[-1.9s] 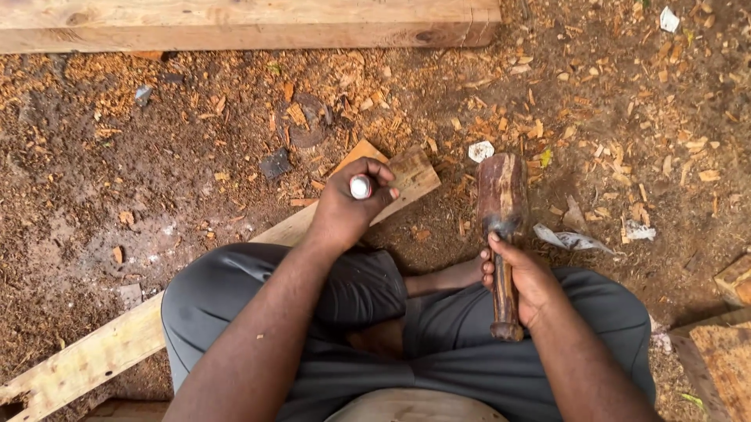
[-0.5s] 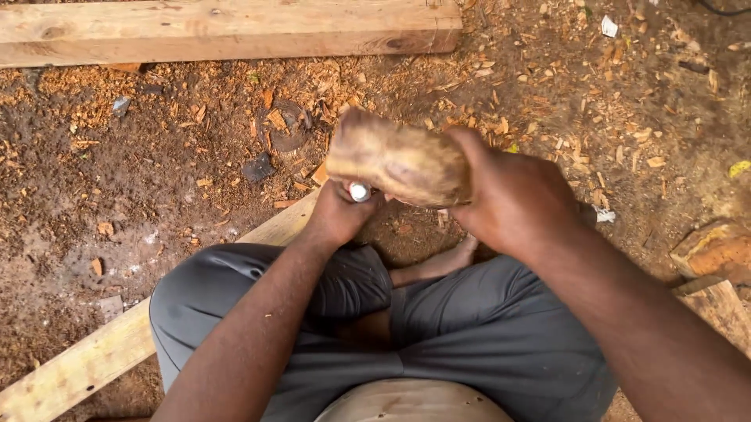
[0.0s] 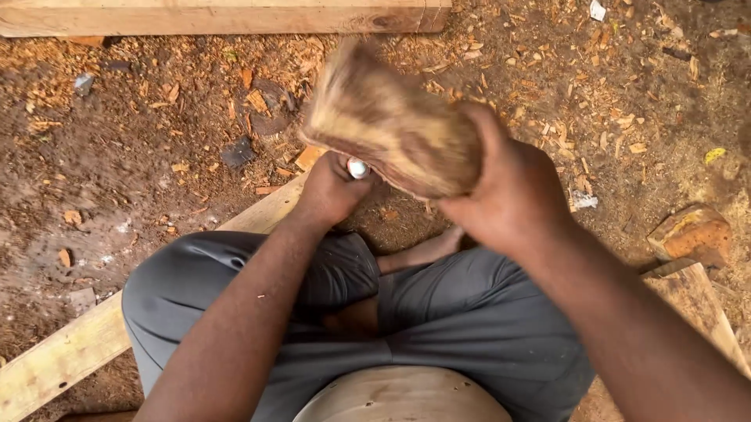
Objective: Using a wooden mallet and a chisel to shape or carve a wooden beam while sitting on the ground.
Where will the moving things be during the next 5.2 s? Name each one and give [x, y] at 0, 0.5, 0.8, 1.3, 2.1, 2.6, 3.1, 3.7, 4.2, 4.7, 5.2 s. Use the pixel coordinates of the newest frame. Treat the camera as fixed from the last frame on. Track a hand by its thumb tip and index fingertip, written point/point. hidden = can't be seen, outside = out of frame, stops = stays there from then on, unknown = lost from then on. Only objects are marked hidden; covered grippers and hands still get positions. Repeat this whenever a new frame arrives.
wooden mallet: [422, 141] [417, 136] [412, 146] [428, 121] [411, 152] [408, 165] [422, 173] [460, 198] [454, 197] [453, 194] [472, 181]
chisel with red-ringed handle: [358, 170] [358, 170] [358, 169] [364, 158] [358, 167] [354, 171] [354, 164] [373, 146] [356, 162] [380, 203] [378, 201]
left hand: [377, 183]/[377, 170] [373, 182]/[376, 171] [373, 183]/[376, 163] [382, 176]/[386, 161] [375, 173]/[380, 149] [373, 170]/[382, 156] [377, 180]/[377, 165] [400, 157]/[392, 150] [359, 177]/[365, 148] [421, 246]/[411, 216] [387, 213]/[393, 201]
right hand: [440, 208]/[456, 127] [430, 212]/[461, 128] [447, 205]/[450, 135] [443, 193]/[462, 116] [435, 192]/[454, 147] [428, 225]/[442, 154] [426, 229]/[437, 164] [445, 215]/[446, 222] [444, 213]/[443, 222] [446, 210]/[445, 215] [450, 217]/[452, 219]

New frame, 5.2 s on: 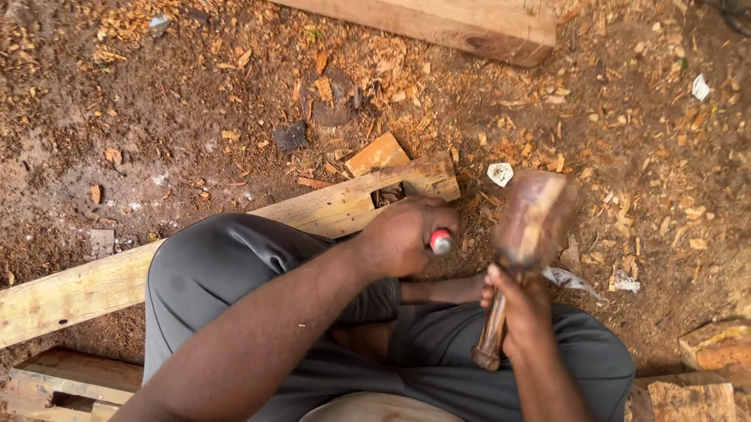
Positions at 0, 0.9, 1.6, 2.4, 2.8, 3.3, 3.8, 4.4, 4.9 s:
wooden mallet: [526, 240] [526, 269] [488, 256] [481, 243] [481, 243] [484, 241] [513, 240] [459, 241] [467, 232]
chisel with red-ringed handle: [432, 232] [426, 195] [429, 191] [411, 239] [405, 234] [405, 232] [405, 242] [402, 220] [405, 215]
left hand: [436, 248]/[449, 238] [433, 219]/[443, 201] [450, 205]/[451, 179] [431, 283]/[446, 256] [435, 284]/[435, 243] [414, 265]/[432, 244] [418, 272]/[423, 251] [420, 239]/[423, 219] [425, 233]/[424, 224]
right hand: [491, 268]/[490, 269] [476, 283]/[539, 231] [459, 275]/[463, 271] [467, 256]/[460, 262] [468, 255]/[457, 260] [469, 251]/[460, 257] [471, 275]/[489, 252] [456, 280]/[494, 222] [449, 277]/[477, 223]

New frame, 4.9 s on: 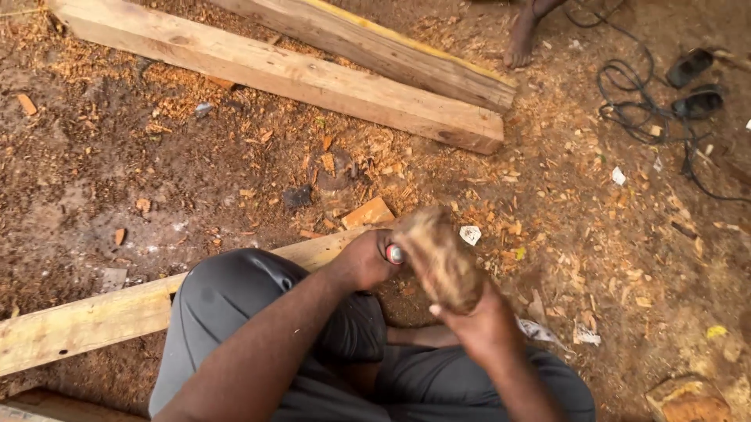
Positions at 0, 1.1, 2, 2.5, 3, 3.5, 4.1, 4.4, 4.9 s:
wooden mallet: [446, 267] [436, 286] [472, 281] [465, 283] [466, 280] [467, 281] [468, 253] [462, 250] [462, 252]
chisel with red-ringed handle: [393, 252] hidden [413, 262] [420, 247] [415, 249] [415, 252] [411, 226] hidden hidden
left hand: [410, 268]/[410, 261] [406, 268]/[410, 256] [434, 305]/[442, 279] [433, 283]/[448, 263] [434, 284]/[443, 262] [435, 283]/[439, 263] [421, 245]/[434, 223] [430, 227]/[438, 223] [420, 237]/[430, 225]
right hand: [431, 307]/[455, 260] [430, 326]/[439, 284] [462, 283]/[452, 293] [457, 295]/[448, 303] [456, 293]/[446, 296] [456, 291]/[448, 296] [463, 296]/[497, 260] [459, 283]/[480, 255] [462, 302]/[487, 261]

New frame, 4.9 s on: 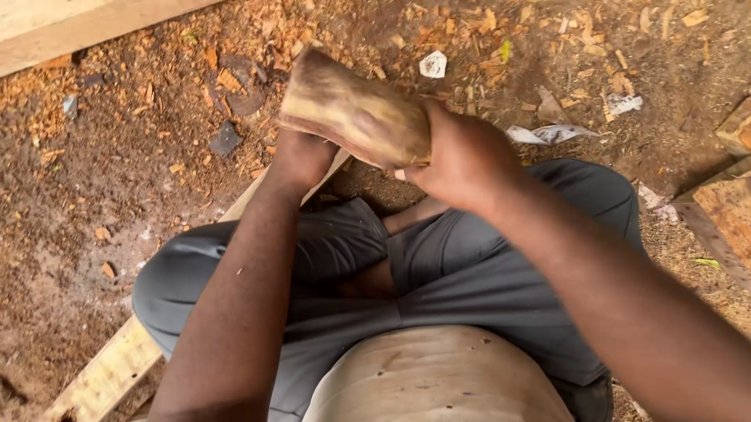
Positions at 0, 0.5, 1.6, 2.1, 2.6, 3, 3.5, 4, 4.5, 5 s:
wooden mallet: [373, 120] [375, 131] [430, 141] [428, 140] [444, 91] [323, 101] [331, 92] [323, 115] [323, 131] [455, 33]
chisel with red-ringed handle: hidden hidden [261, 127] [273, 121] [280, 122] [289, 129] [287, 133] [286, 135] [282, 151] [292, 144]
left hand: [342, 127]/[345, 107] [341, 126]/[348, 118] [296, 135]/[282, 125] [307, 131]/[293, 125] [313, 129]/[297, 121] [317, 139]/[317, 117] [314, 142]/[304, 120] [317, 144]/[315, 126] [313, 147]/[305, 129] [321, 150]/[309, 144]
right hand: [402, 178]/[412, 111] [390, 190]/[391, 133] [416, 161]/[414, 172] [412, 160]/[411, 171] [396, 175]/[409, 153] [360, 169]/[368, 103] [361, 169]/[373, 106] [359, 178]/[362, 114] [362, 182]/[367, 121] [324, 132]/[368, 89]

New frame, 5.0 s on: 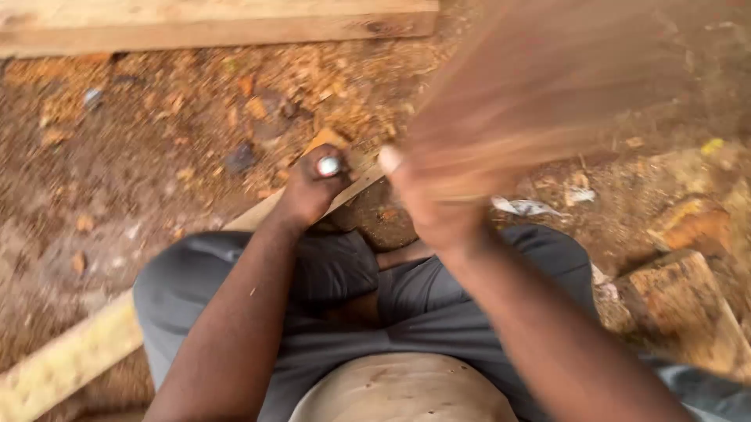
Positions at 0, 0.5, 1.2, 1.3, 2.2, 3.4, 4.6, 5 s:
wooden mallet: [528, 105] [554, 127] [472, 169] [471, 163] [449, 167] [431, 142] [377, 145] [357, 183]
chisel with red-ringed handle: [329, 168] [331, 165] [339, 162] [371, 171] [317, 149] [328, 172] [327, 174] hidden
left hand: [353, 178]/[344, 170] [354, 176]/[344, 167] [363, 167]/[359, 158] [377, 181]/[379, 175] [354, 158]/[328, 160] [362, 184]/[336, 185] [349, 185]/[343, 174] [348, 187]/[341, 181]
right hand: [405, 159]/[449, 133] [506, 95]/[524, 98] [461, 186]/[448, 200] [467, 171]/[450, 189] [444, 183]/[433, 197] [402, 204]/[428, 153] [385, 209]/[402, 164] [369, 195]/[388, 145]

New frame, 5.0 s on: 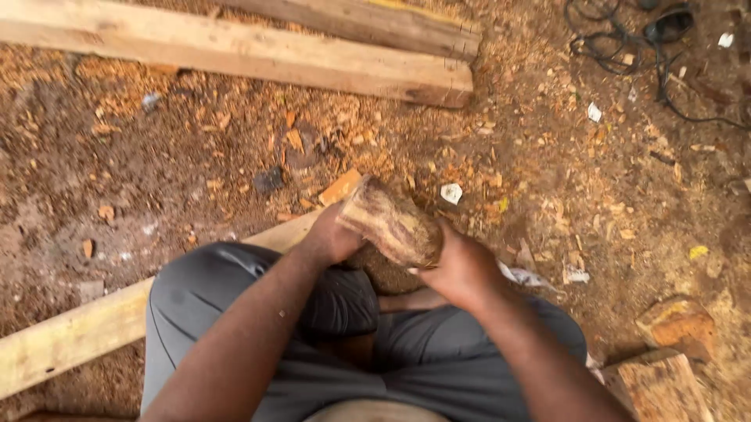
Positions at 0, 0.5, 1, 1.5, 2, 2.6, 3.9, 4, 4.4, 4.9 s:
wooden mallet: [399, 229] [415, 221] [408, 216] [531, 173] [466, 238] [470, 236] [470, 240] [471, 240] [467, 242] [478, 243]
chisel with red-ringed handle: hidden hidden hidden [358, 202] [337, 183] [319, 143] [340, 210] [368, 177] [365, 167] [379, 179]
left hand: [379, 228]/[374, 222] [381, 225]/[376, 216] [390, 226]/[380, 224] [382, 218]/[363, 216] [361, 191]/[359, 184] [339, 163]/[339, 140] [362, 208]/[355, 206] [384, 188]/[380, 184] [387, 178]/[383, 169] [386, 198]/[394, 187]
right hand: [409, 242]/[433, 201] [426, 263]/[433, 227] [424, 257]/[438, 219] [431, 218]/[446, 194] [450, 259]/[451, 266] [460, 249]/[453, 262] [459, 252]/[453, 266] [458, 254]/[453, 267] [452, 257]/[450, 267] [445, 292]/[455, 273]

